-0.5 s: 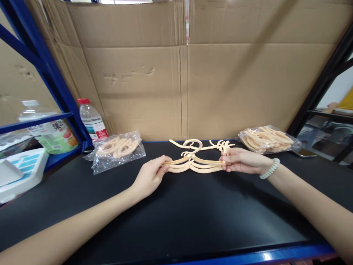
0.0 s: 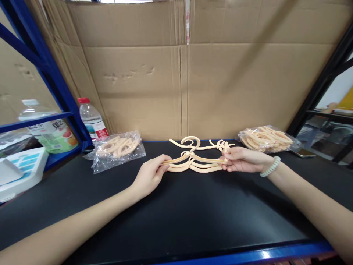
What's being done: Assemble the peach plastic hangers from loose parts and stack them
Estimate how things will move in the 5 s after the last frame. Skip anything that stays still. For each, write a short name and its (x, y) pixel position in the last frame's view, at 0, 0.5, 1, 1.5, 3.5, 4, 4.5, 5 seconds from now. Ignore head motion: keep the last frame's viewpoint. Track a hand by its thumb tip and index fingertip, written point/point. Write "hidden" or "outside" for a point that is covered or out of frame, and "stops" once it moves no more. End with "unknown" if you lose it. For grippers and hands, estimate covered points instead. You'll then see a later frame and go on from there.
peach plastic hanger: (191, 154) (191, 152) (184, 144) (187, 164) (191, 163) stops
peach plastic hanger end clip: (226, 150) (227, 145) (229, 140) (233, 159) stops
left hand: (167, 164)/(171, 164) (167, 164)/(171, 164) (166, 162)/(171, 157) (157, 163)/(157, 167) (172, 177)/(179, 169) (169, 171)/(175, 159) (170, 167)/(174, 159) (170, 167)/(175, 159)
right hand: (225, 158)/(229, 156) (221, 154)/(227, 153) (222, 144)/(219, 144) (233, 151)/(230, 150) unknown

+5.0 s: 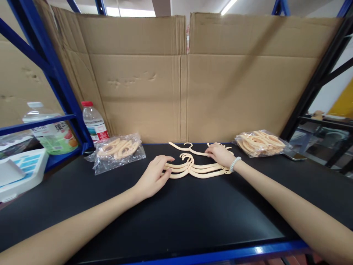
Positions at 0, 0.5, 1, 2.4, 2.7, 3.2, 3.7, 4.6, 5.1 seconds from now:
peach plastic hanger: (189, 149) (197, 143) (192, 146) (188, 150) (187, 150) (185, 149) (185, 150) (188, 153) (189, 154)
peach plastic hanger end clip: hidden hidden hidden (234, 147) (233, 144) (218, 143) (226, 147) (222, 152) (224, 152)
left hand: (170, 168)/(175, 161) (168, 167)/(172, 161) (170, 166)/(171, 155) (168, 163)/(170, 164) stops
right hand: (208, 153)/(206, 155) (219, 148)/(218, 149) (214, 160)/(219, 159) (235, 142)/(231, 145) (235, 135)/(234, 138) (218, 151)/(221, 149) (219, 154)/(220, 154) (216, 160)/(222, 160) (219, 160)/(226, 159)

